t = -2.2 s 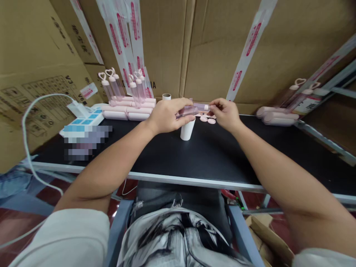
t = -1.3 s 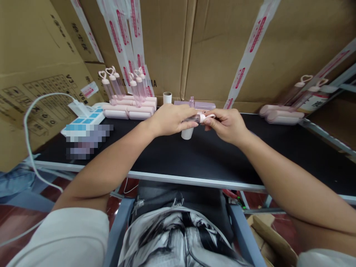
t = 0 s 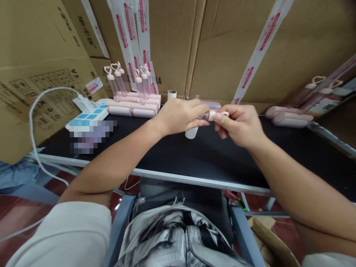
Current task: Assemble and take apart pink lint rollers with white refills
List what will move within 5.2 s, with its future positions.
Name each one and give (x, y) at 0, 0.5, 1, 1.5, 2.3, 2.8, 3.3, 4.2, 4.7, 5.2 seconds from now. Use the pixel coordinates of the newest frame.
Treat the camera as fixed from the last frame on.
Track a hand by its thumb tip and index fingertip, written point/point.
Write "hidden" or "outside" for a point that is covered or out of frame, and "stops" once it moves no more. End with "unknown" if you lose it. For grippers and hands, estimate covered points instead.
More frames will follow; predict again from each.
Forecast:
translucent pink handle tube: (202, 116) (197, 83) (172, 132) stops
pink heart-loop handle cap: (216, 115) (220, 101) (165, 140) (167, 142) stops
white refill roll: (192, 132) (192, 132) (192, 132) (192, 132) (194, 127) (195, 126) (195, 126) (194, 105) (195, 105) (198, 103)
round pink end plug: (219, 119) (219, 119) (218, 121) (219, 120) (196, 114) (197, 115) (198, 115) (182, 94) (182, 96) (182, 97)
round pink end plug: (210, 117) (210, 117) (210, 117) (210, 117) (210, 117) (210, 117) (211, 118) (207, 122) (211, 107) (207, 110)
left hand: (207, 123)/(204, 112) (180, 62)/(182, 78) (184, 124)/(175, 125) (182, 124)/(172, 121) (198, 128)/(202, 108) (198, 112)/(204, 113) (197, 115)/(203, 114) (194, 101)/(187, 92) (193, 99)/(188, 98) (193, 96)/(190, 98)
right hand: (210, 117)/(217, 127) (234, 91)/(221, 104) (215, 126)/(215, 124) (218, 124)/(215, 120) (195, 119)/(199, 116) (217, 115)/(211, 112) (210, 121)/(208, 117) (201, 125)/(205, 124) (208, 112)/(212, 116) (202, 115)/(202, 105)

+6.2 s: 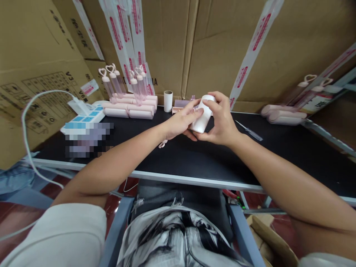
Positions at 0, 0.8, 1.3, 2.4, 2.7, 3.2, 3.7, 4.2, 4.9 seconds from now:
white refill roll: (202, 115) (183, 111) (184, 109) (195, 127) (195, 124) (197, 120) (198, 121) (197, 121) (195, 114)
round pink end plug: (209, 98) (185, 95) (184, 93) hidden hidden hidden hidden hidden hidden
pink roller housing: hidden (208, 112) (214, 109) (204, 132) (202, 129) (209, 119) (208, 122) (206, 123) (204, 114)
left hand: (207, 109)/(206, 101) (184, 90)/(188, 103) (182, 85)/(191, 104) (201, 103)/(203, 121) (202, 107)/(202, 122) (204, 125)/(195, 119) (200, 129)/(198, 115) (200, 128)/(197, 116) (201, 124)/(193, 107)
right hand: (192, 133)/(199, 100) (218, 112)/(215, 107) (224, 110)/(220, 107) (206, 118)/(207, 119) (198, 119)/(206, 115) (201, 131)/(208, 120) (199, 135)/(210, 124) (196, 134)/(208, 126) (196, 134)/(201, 108)

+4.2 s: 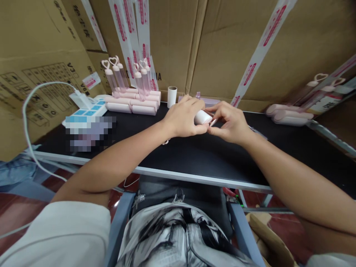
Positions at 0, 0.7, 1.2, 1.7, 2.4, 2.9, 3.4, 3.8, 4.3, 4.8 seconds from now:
translucent pink handle tube: hidden hidden hidden hidden (175, 127) (200, 124) (204, 109) (207, 110) (210, 117) (205, 122)
pink heart-loop handle cap: (166, 142) (166, 142) (166, 142) (166, 142) (162, 135) (190, 136) (189, 134) (185, 134) (180, 135) (175, 136)
white refill roll: (202, 118) (201, 110) (205, 110) (209, 105) (200, 124) (213, 117) (205, 113) (233, 110) (231, 113) (230, 113)
pink roller housing: (212, 120) (211, 111) (216, 114) (219, 109) (211, 126) (221, 120) (215, 112) (223, 110) (219, 113) (217, 115)
left hand: (205, 125)/(203, 113) (207, 121)/(198, 104) (214, 105)/(202, 112) (217, 109)/(201, 111) (182, 131)/(175, 128) (217, 120)/(203, 124) (218, 116)/(199, 114) (214, 116)/(210, 114) (211, 118)/(198, 128) (207, 117)/(199, 128)
right hand: (202, 131)/(214, 124) (202, 131)/(207, 105) (211, 128)/(210, 93) (219, 112)/(210, 93) (202, 111)/(202, 114) (216, 100)/(209, 107) (219, 101)/(207, 100) (225, 100)/(222, 97) (221, 107)/(220, 91) (218, 113)/(219, 92)

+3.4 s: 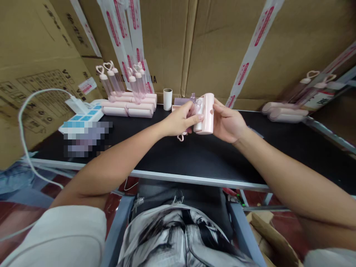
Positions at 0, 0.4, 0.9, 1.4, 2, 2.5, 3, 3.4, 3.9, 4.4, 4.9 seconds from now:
translucent pink handle tube: (196, 111) (200, 112) (202, 119) (197, 124) (197, 127) (195, 129) (192, 129) (193, 128) (178, 123) (176, 128) (176, 121)
pink heart-loop handle cap: (181, 136) (177, 137) (173, 138) (168, 139) (165, 138) (161, 137) (162, 137) (164, 137) (157, 130) (154, 131) (156, 128)
white refill roll: (200, 115) (227, 111) (225, 113) (223, 114) (221, 117) (218, 120) (213, 121) (215, 119) (203, 117) (199, 126) (201, 115)
pink roller housing: (209, 113) (217, 111) (213, 114) (212, 116) (210, 120) (207, 123) (203, 124) (204, 122) (193, 118) (190, 126) (192, 117)
translucent purple roller cover: (203, 103) (203, 103) (203, 103) (203, 103) (203, 103) (203, 103) (203, 103) (203, 103) (203, 103) (217, 111) (217, 110)
left hand: (211, 117)/(194, 116) (208, 117)/(204, 115) (205, 119)/(194, 130) (202, 119)/(195, 129) (205, 123)/(192, 133) (202, 126)/(196, 132) (202, 125)/(193, 131) (204, 121)/(192, 129) (190, 130)/(188, 125) (186, 134)/(181, 132) (189, 123)/(184, 125)
right hand: (211, 102)/(201, 102) (218, 102)/(216, 98) (214, 108)/(214, 92) (212, 115)/(213, 93) (209, 117)/(210, 99) (205, 120)/(206, 102) (199, 123)/(203, 105) (200, 119)/(205, 102) (221, 99)/(221, 92) (212, 114)/(218, 102) (213, 102)/(215, 97)

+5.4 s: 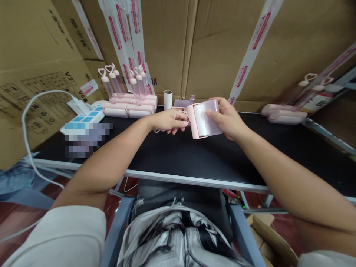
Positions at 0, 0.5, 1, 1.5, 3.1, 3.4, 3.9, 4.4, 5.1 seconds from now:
translucent pink handle tube: (179, 125) (184, 127) (198, 98) (179, 93) hidden (101, 97) stops
pink heart-loop handle cap: (157, 131) (159, 134) (180, 86) (171, 78) hidden (91, 80) stops
white refill roll: (202, 120) (206, 124) (224, 109) (192, 119) hidden hidden hidden hidden hidden
pink roller housing: (192, 122) (196, 125) (213, 107) (190, 110) hidden (111, 113) stops
translucent purple roller cover: (210, 118) (207, 123) (224, 109) (192, 119) hidden (111, 119) stops
translucent pink handle tube: (192, 99) (192, 99) (192, 99) (192, 99) (192, 99) (192, 99) (193, 101) (195, 100) (208, 108)
left hand: (189, 127)/(185, 129) (193, 131)/(188, 133) (195, 94)/(187, 110) (188, 93)/(188, 111) unknown
right hand: (203, 112)/(207, 104) (197, 117)/(200, 107) (219, 97)/(220, 94) (196, 122)/(201, 106) (188, 144)/(180, 136) (189, 139)/(182, 133) (188, 112)/(185, 96) (196, 105)/(193, 87) (210, 108)/(211, 92)

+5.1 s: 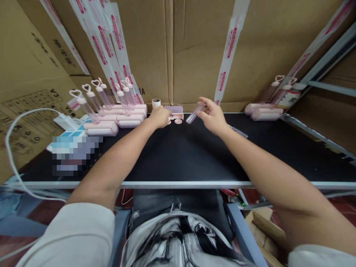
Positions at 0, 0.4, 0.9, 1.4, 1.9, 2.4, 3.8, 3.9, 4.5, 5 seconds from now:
translucent pink handle tube: (195, 113) (197, 111) (190, 114) (182, 121) (184, 126) (185, 126) (187, 136) stops
pink heart-loop handle cap: (170, 117) (169, 116) (174, 121) (170, 119) (174, 124) (174, 123) (176, 135) stops
white refill roll: (156, 104) (156, 104) (156, 104) (156, 104) (156, 104) (156, 104) (159, 110) (158, 110) (167, 115) (170, 113)
left hand: (169, 120)/(170, 117) (168, 120)/(172, 114) (180, 132)/(183, 115) (178, 113)/(176, 118) (179, 114)/(174, 122) (181, 111)/(174, 121) (156, 113)/(156, 99) (156, 115)/(156, 99) (164, 108)/(165, 107) (168, 110)/(168, 111)
right hand: (197, 113)/(196, 98) (198, 108)/(200, 97) (192, 114)/(196, 96) (186, 126)/(184, 120) (183, 132)/(177, 121) (182, 130)/(177, 121) (185, 132)/(182, 128) (184, 131)/(181, 126) (184, 125)/(180, 118) (184, 125)/(180, 122)

